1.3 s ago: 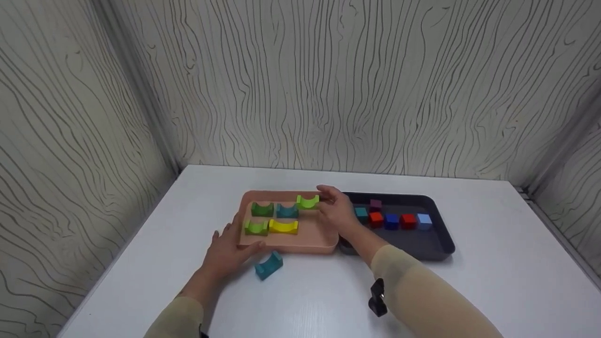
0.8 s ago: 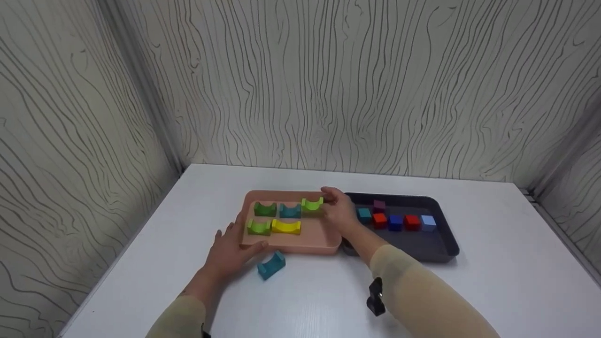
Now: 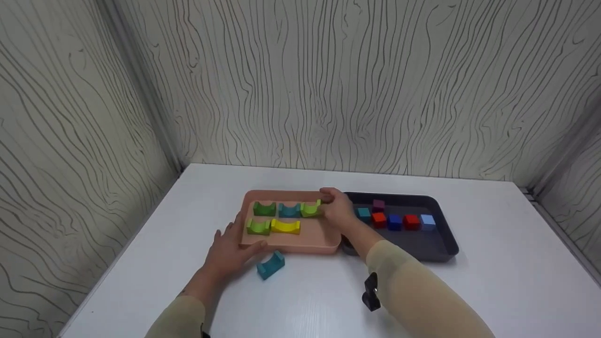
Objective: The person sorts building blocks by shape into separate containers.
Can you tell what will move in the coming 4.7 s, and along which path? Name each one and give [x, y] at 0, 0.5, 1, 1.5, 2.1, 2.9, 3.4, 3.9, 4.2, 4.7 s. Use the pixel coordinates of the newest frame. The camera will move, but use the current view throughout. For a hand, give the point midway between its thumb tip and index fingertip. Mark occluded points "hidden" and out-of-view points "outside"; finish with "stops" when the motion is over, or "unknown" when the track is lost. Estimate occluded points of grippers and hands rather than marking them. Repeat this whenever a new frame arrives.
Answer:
right hand: [327, 208] [327, 209] [325, 205] [321, 201] [310, 225] [291, 265] [288, 268] [285, 268] [282, 270] [281, 275]

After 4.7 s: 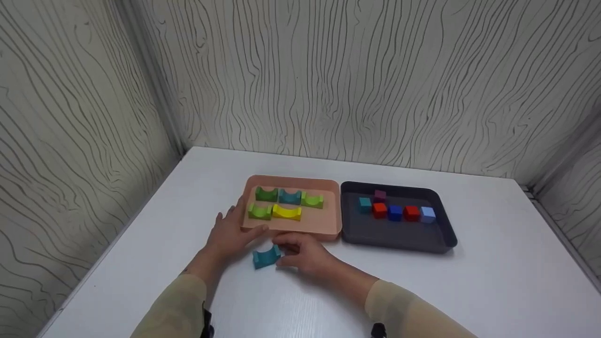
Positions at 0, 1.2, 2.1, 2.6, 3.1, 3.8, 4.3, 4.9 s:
teal arch block: [267, 258] [274, 255] [302, 205] [305, 212] [305, 219] [304, 223] stops
right hand: [282, 259] [289, 254] [316, 209] [317, 214] [318, 219] [317, 224] [316, 223] [319, 210]

